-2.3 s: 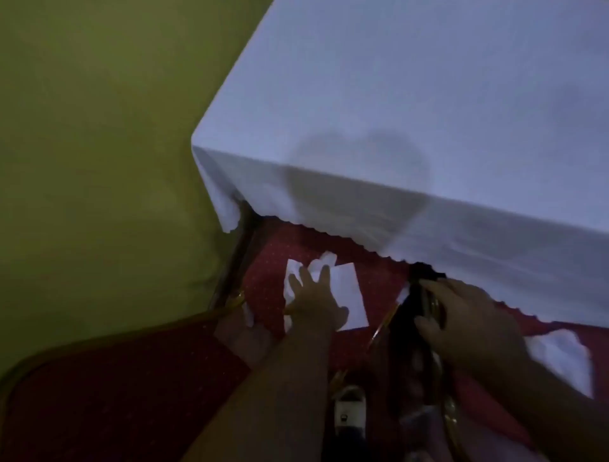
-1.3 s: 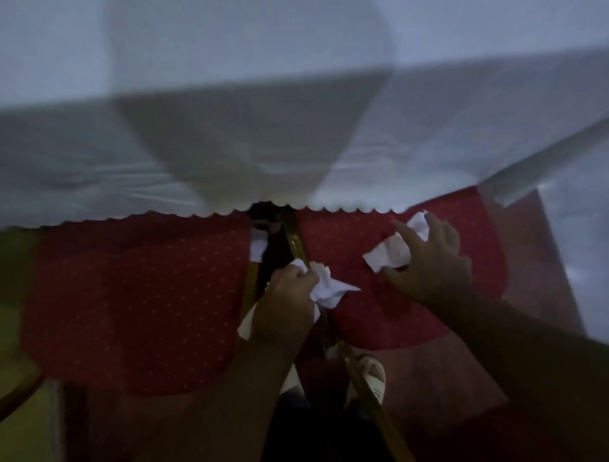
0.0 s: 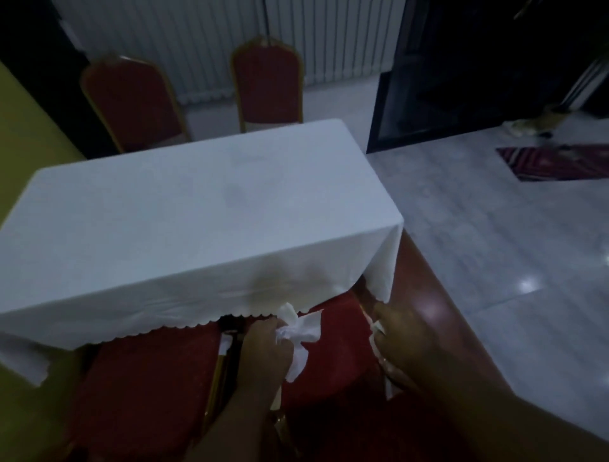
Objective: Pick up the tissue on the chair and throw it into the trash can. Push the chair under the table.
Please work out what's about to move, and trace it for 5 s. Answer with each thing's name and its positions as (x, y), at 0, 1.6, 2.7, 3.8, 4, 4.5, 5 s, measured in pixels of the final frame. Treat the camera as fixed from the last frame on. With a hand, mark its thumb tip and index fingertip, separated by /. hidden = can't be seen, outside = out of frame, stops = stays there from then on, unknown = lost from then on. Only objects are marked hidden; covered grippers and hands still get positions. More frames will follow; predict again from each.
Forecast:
white paper tissue: (298, 335) (394, 208) hidden hidden hidden hidden hidden
crumpled white tissue: (380, 348) (409, 205) hidden hidden hidden hidden hidden
red chair with gold frame: (143, 400) (143, 400) (143, 400) (143, 400) (143, 400) (143, 400) outside
left hand: (282, 338)/(288, 329) (393, 211)/(387, 208) (399, 162)/(393, 163) outside/(59, 434) outside outside outside
right hand: (377, 328)/(375, 325) (405, 201)/(401, 199) (404, 159)/(402, 157) (224, 388)/(199, 317) outside/(89, 406) outside outside

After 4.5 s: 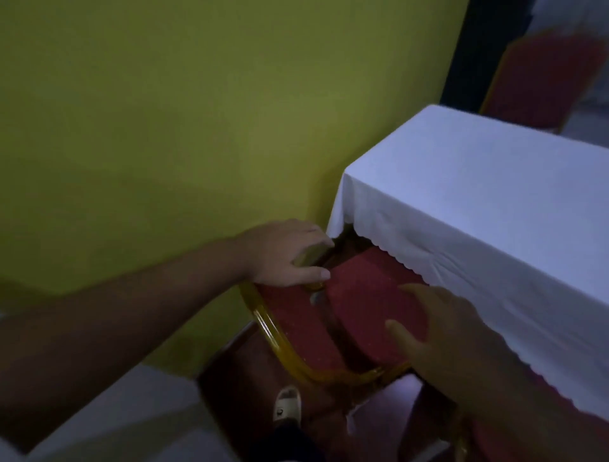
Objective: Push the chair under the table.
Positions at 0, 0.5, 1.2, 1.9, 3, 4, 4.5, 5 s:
red chair with gold frame: (343, 319) (343, 321) (367, 332) (392, 311) (389, 300) stops
red chair with gold frame: (523, 429) (523, 429) (523, 429) (523, 429) (523, 429) outside (570, 450) (573, 424)
left hand: (328, 272)/(331, 243) (240, 283)/(261, 269) (263, 322)/(279, 306) (349, 292)/(345, 275) outside outside outside outside
right hand: (386, 321)/(401, 283) (236, 307)/(264, 297) (310, 369)/(316, 355) (381, 322)/(395, 316) outside outside outside outside

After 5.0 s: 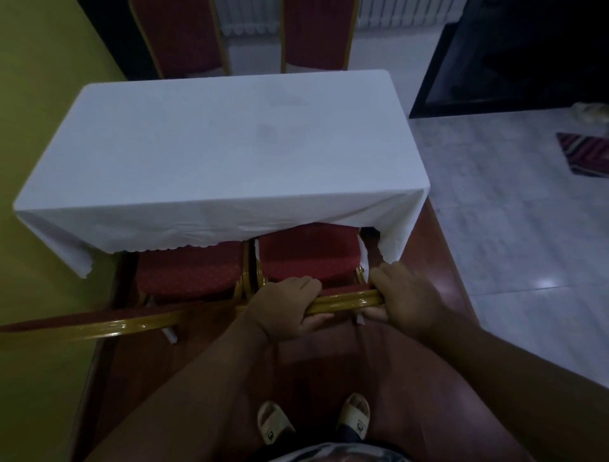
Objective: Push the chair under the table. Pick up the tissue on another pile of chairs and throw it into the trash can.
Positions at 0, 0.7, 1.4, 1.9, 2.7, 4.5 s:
red chair with gold frame: (312, 271) (317, 325) stops
left hand: (332, 312)/(317, 295) (452, 205)/(429, 201) (509, 53)/(486, 49) outside outside unknown
right hand: (358, 308)/(376, 293) (467, 219)/(459, 204) (545, 59)/(540, 48) outside outside unknown

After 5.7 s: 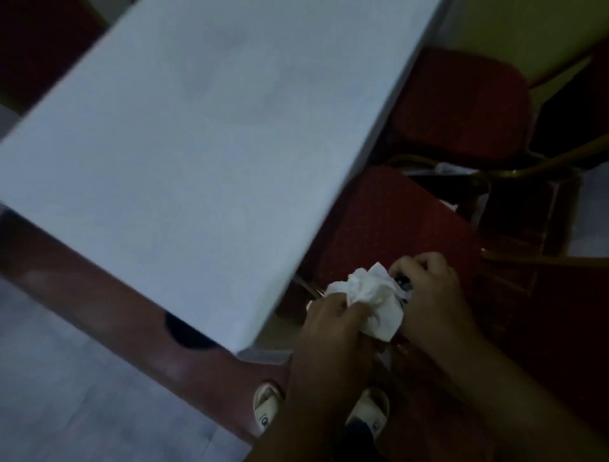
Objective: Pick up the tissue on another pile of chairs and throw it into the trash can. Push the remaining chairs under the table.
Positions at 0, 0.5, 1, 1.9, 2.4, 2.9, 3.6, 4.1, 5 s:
white tissue strip: (369, 297) (48, 426) (170, 326) (152, 422) outside hidden hidden hidden hidden
tissue with dark wrapper: (402, 288) (63, 442) (188, 314) hidden hidden hidden hidden hidden hidden
red chair with gold frame: (495, 114) (495, 114) (495, 114) (495, 114) (495, 114) (495, 114) (495, 114) (495, 114) (530, 110)
left hand: (369, 335)/(372, 311) outside/(43, 452) (158, 331)/(158, 321) (17, 387)/outside outside/(303, 411) outside outside outside outside
right hand: (385, 301)/(393, 282) outside (166, 327)/(175, 310) (72, 427)/(75, 340) outside/(462, 334) outside outside outside outside

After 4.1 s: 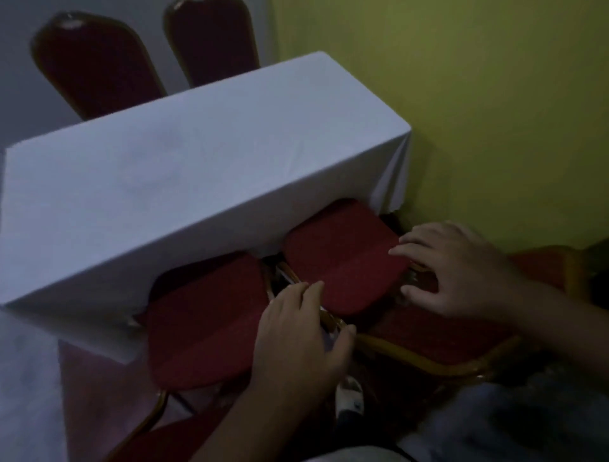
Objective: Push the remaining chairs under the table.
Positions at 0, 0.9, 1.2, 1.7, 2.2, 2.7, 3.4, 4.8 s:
red chair with gold frame: (395, 291) (389, 291) (358, 274) (335, 242) (338, 236) (327, 232) stops
red chair with gold frame: (200, 357) (200, 357) (200, 357) (200, 357) (200, 357) (200, 357) (211, 371) (211, 296)
left hand: (353, 325)/(325, 280) (549, 331)/(526, 316) (490, 311)/(473, 296) (423, 254)/(412, 241) (404, 250)/(382, 242) (182, 321)/(164, 305) outside (128, 376)/(124, 370)
right hand: (403, 292)/(396, 255) (547, 300)/(537, 279) (495, 291)/(488, 267) (443, 242)/(447, 224) (443, 245)/(439, 221) (224, 329)/(222, 288) outside (168, 366)/(191, 327)

